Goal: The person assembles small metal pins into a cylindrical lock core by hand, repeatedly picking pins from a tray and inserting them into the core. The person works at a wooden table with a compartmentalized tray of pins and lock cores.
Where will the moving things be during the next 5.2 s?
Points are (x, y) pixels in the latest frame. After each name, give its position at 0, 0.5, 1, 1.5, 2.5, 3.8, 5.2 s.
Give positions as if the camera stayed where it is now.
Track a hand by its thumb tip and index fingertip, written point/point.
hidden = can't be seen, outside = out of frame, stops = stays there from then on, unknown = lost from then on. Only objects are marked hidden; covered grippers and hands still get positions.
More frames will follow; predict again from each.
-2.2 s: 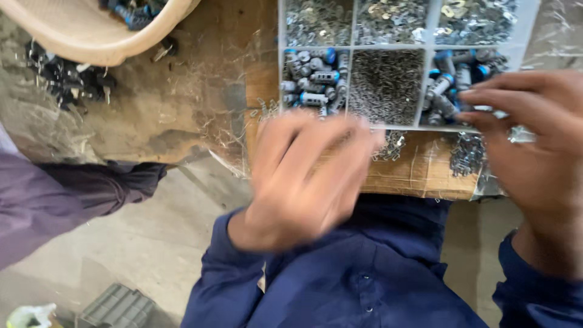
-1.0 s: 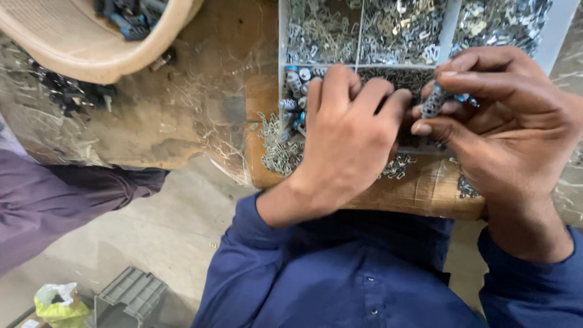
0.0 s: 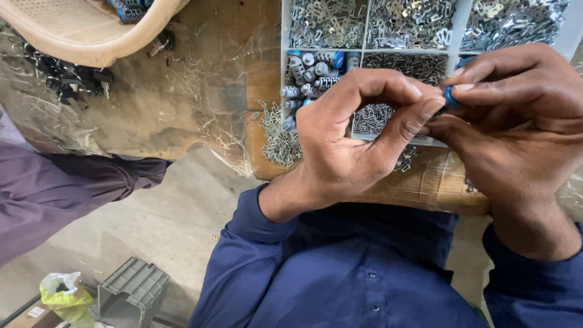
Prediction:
grey lock core with blue cap: (447, 99) (442, 95) (450, 94) (458, 78) (444, 94) (440, 92) (434, 100)
left hand: (425, 108)/(406, 97) (425, 96)/(417, 84) (431, 107)/(425, 92) (408, 93)/(397, 83) (432, 104)/(428, 90) (413, 102)/(415, 88) (413, 107)/(402, 95)
right hand: (430, 115)/(465, 98) (436, 106)/(465, 81) (433, 111)/(470, 88) (441, 101)/(482, 66) (429, 114)/(456, 88) (437, 108)/(462, 85) (429, 113)/(444, 97)

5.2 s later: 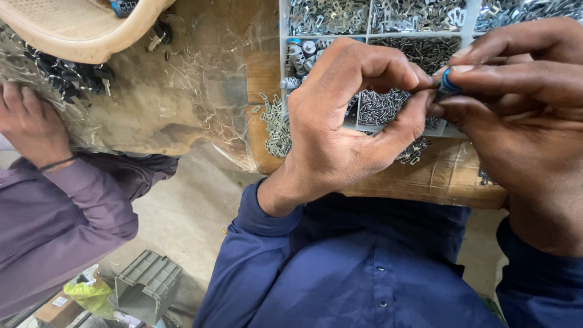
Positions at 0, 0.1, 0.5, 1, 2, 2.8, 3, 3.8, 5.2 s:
grey lock core with blue cap: (445, 84) (440, 84) (463, 57) (468, 80) (465, 72) (465, 61) (469, 64) (466, 65) hidden
left hand: (421, 91)/(407, 78) (424, 90)/(406, 76) (423, 77)/(413, 68) (442, 86)/(418, 81) (432, 86)/(421, 77) (411, 93)/(412, 77) (414, 88)/(424, 77) (429, 91)/(424, 82) unknown
right hand: (440, 98)/(456, 80) (441, 102)/(455, 89) (452, 91)/(501, 53) (452, 93)/(495, 75) (451, 90)/(494, 62) (455, 84)/(489, 50) (473, 77)/(507, 43) (459, 87)/(497, 64) (513, 276)/(545, 265)

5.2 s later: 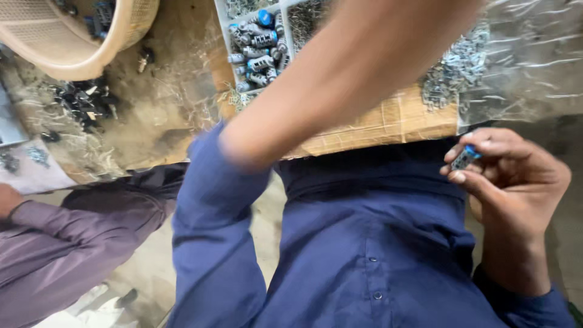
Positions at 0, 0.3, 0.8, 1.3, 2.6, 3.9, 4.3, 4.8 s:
grey lock core with blue cap: (465, 158) (488, 139) (468, 82) (422, 145) (312, 177) (339, 176) (329, 171) (361, 181)
right hand: (456, 174)/(477, 151) (479, 155)/(509, 134) (450, 98)/(480, 74) (412, 161)/(432, 130) (312, 187)/(313, 166) (337, 186)/(339, 162) (332, 181)/(332, 156) (362, 197)/(364, 168)

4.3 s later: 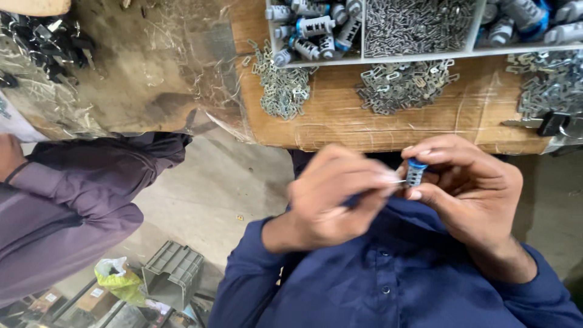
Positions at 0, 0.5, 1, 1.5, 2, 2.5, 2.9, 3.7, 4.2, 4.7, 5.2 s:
grey lock core with blue cap: (414, 173) (455, 193) (550, 185) (472, 169) (388, 203) (423, 184) (398, 174) (384, 191) (416, 182) (406, 180) (396, 204)
left hand: (380, 181)/(377, 176) (455, 201)/(458, 186) (525, 120)/(534, 70) (437, 173)/(446, 165) (378, 204)/(379, 191) (351, 167)/(355, 159) (371, 190)/(387, 180) (366, 211)/(372, 200) (359, 163)/(354, 137) (379, 194)/(386, 188) (379, 220)/(379, 209)
right hand: (415, 186)/(424, 155) (451, 211)/(465, 178) (533, 196)/(562, 168) (469, 186)/(485, 155) (391, 213)/(390, 185) (415, 196)/(426, 170) (393, 193)/(401, 162) (385, 206)/(386, 176) (410, 201)/(417, 171) (402, 196)/(409, 166) (398, 217)/(397, 190)

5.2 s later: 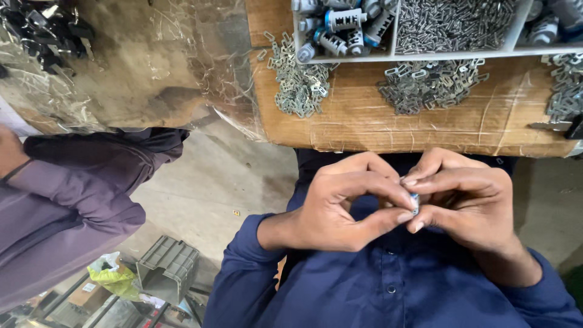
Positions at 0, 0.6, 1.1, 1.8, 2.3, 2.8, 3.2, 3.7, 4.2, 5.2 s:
grey lock core with blue cap: (413, 200) (407, 220) (436, 186) (432, 171) (474, 178) (523, 187) (526, 176) (529, 164) (422, 179) outside
black-headed keys on a ring: (574, 128) (574, 128) (574, 128) (574, 128) (574, 128) (574, 128) (574, 128) (410, 148) (377, 173) hidden
left hand: (400, 216)/(401, 204) (404, 220)/(402, 191) (365, 155)/(385, 129) (408, 183)/(425, 179) (463, 192)/(493, 190) (511, 200)/(554, 199) outside (476, 170)/(461, 143) (420, 185)/(398, 170) outside
right hand: (415, 214)/(415, 186) (412, 233)/(408, 206) (431, 202)/(443, 176) (433, 184)/(441, 158) (469, 196)/(484, 158) (511, 207)/(531, 171) outside (550, 166)/(552, 158) (432, 169)/(434, 166) outside

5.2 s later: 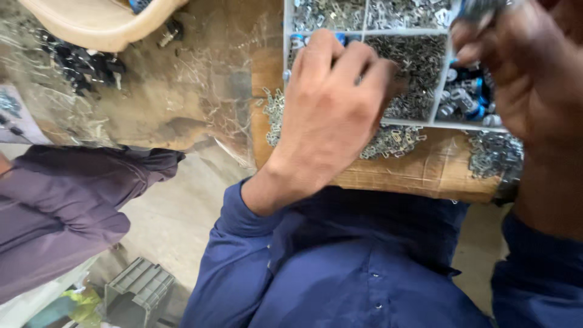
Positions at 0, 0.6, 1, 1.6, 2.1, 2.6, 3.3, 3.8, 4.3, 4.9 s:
grey lock core with blue cap: (478, 9) (467, 37) (450, 55) (445, 65) (449, 60) (448, 62) (441, 59) (445, 66) (439, 69) (454, 60)
black-headed keys on a ring: hidden (492, 57) (487, 69) (488, 71) (489, 72) hidden hidden hidden hidden (493, 74)
left hand: (397, 86)/(387, 74) (405, 60)/(403, 46) (418, 61)/(419, 41) (418, 61)/(410, 49) (402, 64)/(396, 43) (431, 54)/(423, 46) (428, 59)/(421, 42) (426, 64)/(422, 46) (423, 68)/(415, 49) (429, 53)/(415, 50)
right hand: (504, 29)/(479, 24) (444, 64)/(487, 24) (442, 77)/(481, 41) (435, 90)/(471, 59) (440, 84)/(477, 48) (438, 89)/(475, 63) (431, 83)/(461, 59) (440, 83)/(472, 50) (436, 85)/(465, 55) (447, 85)/(478, 53)

